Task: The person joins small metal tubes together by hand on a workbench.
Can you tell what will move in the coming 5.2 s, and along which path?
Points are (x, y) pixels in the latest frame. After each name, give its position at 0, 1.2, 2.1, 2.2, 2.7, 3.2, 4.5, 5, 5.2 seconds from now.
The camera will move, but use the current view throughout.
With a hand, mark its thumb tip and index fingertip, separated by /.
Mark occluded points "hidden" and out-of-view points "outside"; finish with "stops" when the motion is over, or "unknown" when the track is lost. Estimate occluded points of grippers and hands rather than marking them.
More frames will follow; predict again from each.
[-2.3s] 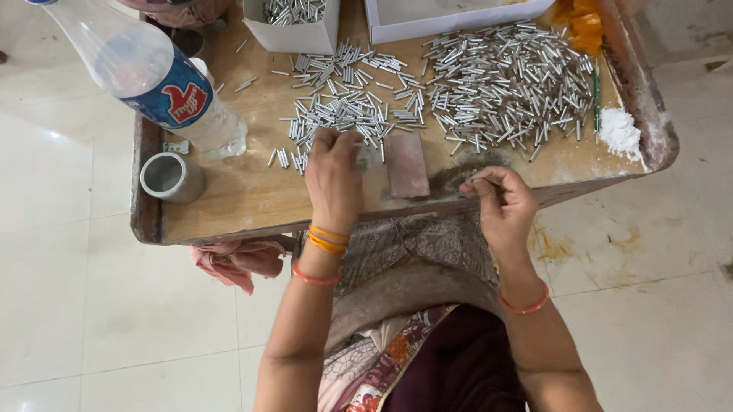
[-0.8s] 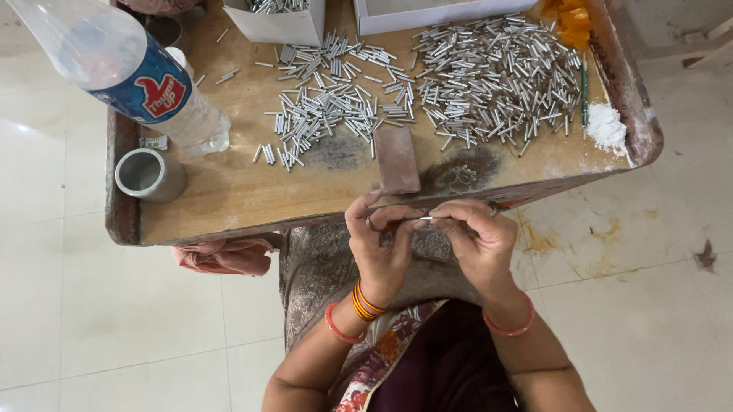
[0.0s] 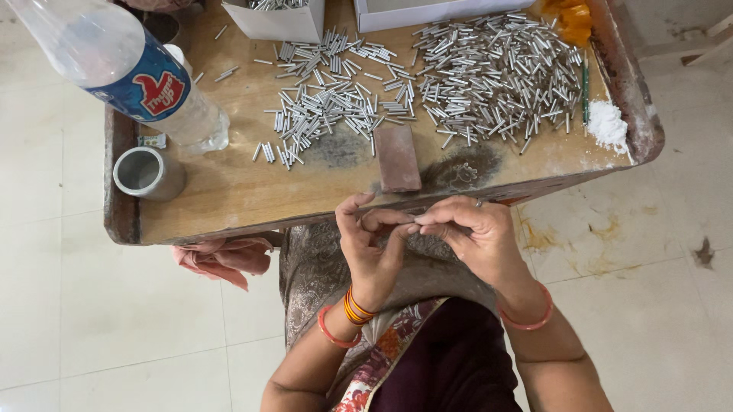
small silver metal tube: (415, 221) (425, 221) (426, 218) (427, 221) (422, 221) (418, 221) (442, 235) hidden hidden
left hand: (410, 226)/(372, 198) (413, 228)/(429, 225) (420, 217)/(416, 234) (419, 216)/(417, 233) (408, 220)/(414, 229) (407, 226)/(408, 218) (409, 264)/(400, 241) (341, 326)/(344, 325) (343, 326)/(348, 322)
right hand: (426, 229)/(423, 216) (442, 220)/(437, 211) (434, 221)/(435, 221) (436, 220)/(437, 222) (467, 194)/(471, 195) (462, 201)/(456, 204) (441, 243)/(444, 236) (481, 186)/(479, 188) (498, 134)/(491, 125)

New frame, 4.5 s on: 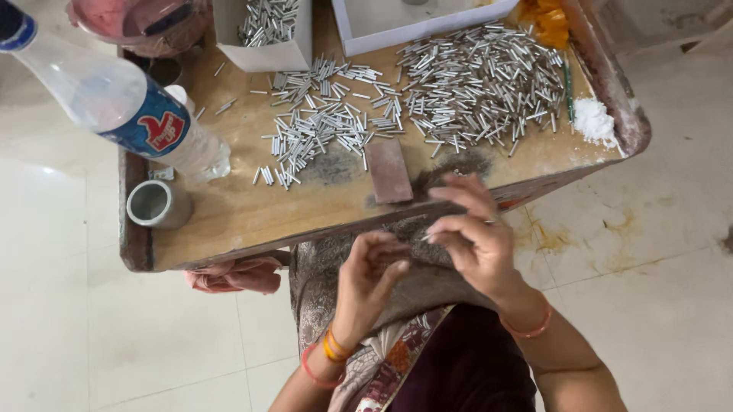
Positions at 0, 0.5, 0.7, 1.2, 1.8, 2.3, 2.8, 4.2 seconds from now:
smaller pile of shiny metal tubes: (324, 120) (324, 120) (324, 120) (324, 120) (324, 120) (302, 122) (295, 123) (297, 126)
left hand: (400, 268)/(389, 246) (343, 334)/(346, 333) (343, 333)/(347, 329) (327, 351)/(329, 345) (325, 349)/(326, 339) (320, 207)/(270, 154) (334, 196)/(255, 142) (331, 194)/(253, 143)
right hand: (425, 246)/(428, 239) (465, 187)/(463, 189) (476, 136)/(468, 127) (432, 136)/(428, 128) (408, 130)/(405, 116) (365, 135)/(354, 115) (379, 89)/(370, 76) (385, 110)/(373, 69)

